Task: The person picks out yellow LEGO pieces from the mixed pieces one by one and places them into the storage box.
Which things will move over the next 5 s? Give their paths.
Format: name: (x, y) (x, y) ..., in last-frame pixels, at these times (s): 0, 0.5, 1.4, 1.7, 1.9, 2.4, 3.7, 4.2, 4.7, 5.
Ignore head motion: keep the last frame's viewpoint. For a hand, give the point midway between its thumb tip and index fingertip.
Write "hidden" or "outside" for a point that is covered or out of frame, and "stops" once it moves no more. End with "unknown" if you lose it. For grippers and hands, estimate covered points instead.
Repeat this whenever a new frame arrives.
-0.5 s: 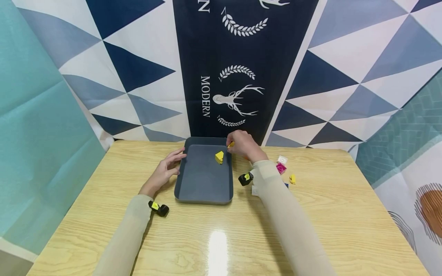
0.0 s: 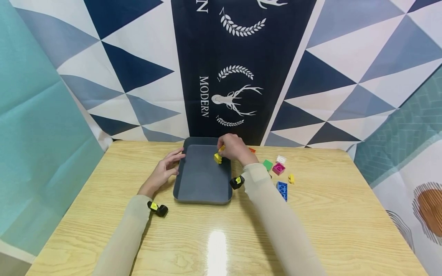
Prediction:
flat square yellow LEGO plate: (222, 149) (216, 150) (210, 153) (209, 156) (208, 157) (207, 162) (207, 166) stops
right hand: (226, 152) (220, 154) (214, 157) (212, 160) (212, 161) (212, 165) (214, 169) (214, 170) (212, 169) (210, 170)

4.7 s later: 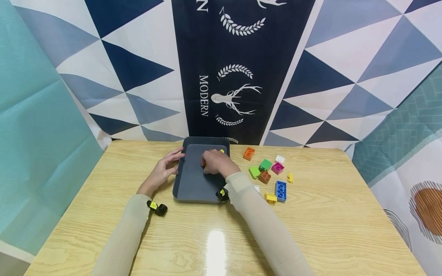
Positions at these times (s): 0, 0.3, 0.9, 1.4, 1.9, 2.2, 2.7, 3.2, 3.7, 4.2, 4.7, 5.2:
right hand: (211, 169) (210, 170) (211, 167) (211, 162) (209, 157) (209, 155) (217, 155) (229, 155) (241, 156) (252, 156) (264, 158) (275, 163)

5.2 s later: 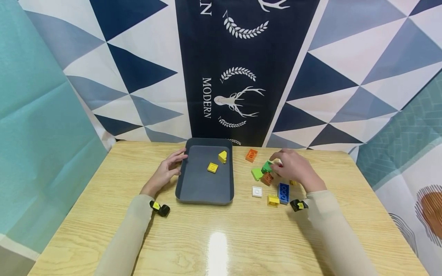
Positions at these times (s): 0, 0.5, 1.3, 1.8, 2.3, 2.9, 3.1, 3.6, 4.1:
right hand: (278, 165) (288, 165) (294, 172) (294, 177) (294, 182) stops

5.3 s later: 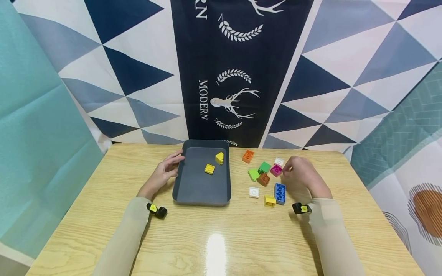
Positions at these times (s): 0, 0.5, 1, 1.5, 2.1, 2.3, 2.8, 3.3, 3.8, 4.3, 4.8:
right hand: (291, 174) (291, 167) (291, 162) (289, 162) (285, 160) (285, 158) (283, 157) (276, 158) (266, 158) (255, 159) (245, 158)

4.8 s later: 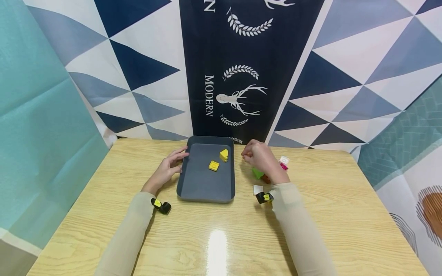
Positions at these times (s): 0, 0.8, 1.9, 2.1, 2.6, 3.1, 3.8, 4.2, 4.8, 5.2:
right hand: (250, 156) (233, 158) (229, 158) (229, 159) (230, 162) (230, 165) stops

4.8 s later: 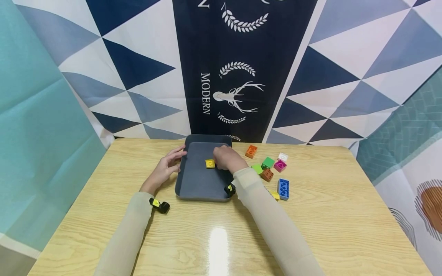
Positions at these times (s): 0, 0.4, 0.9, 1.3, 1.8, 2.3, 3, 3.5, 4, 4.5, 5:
right hand: (227, 165) (226, 164) (221, 158) (221, 156) (228, 155) (236, 155) (250, 155) (263, 155) (270, 158) (265, 165) (267, 176)

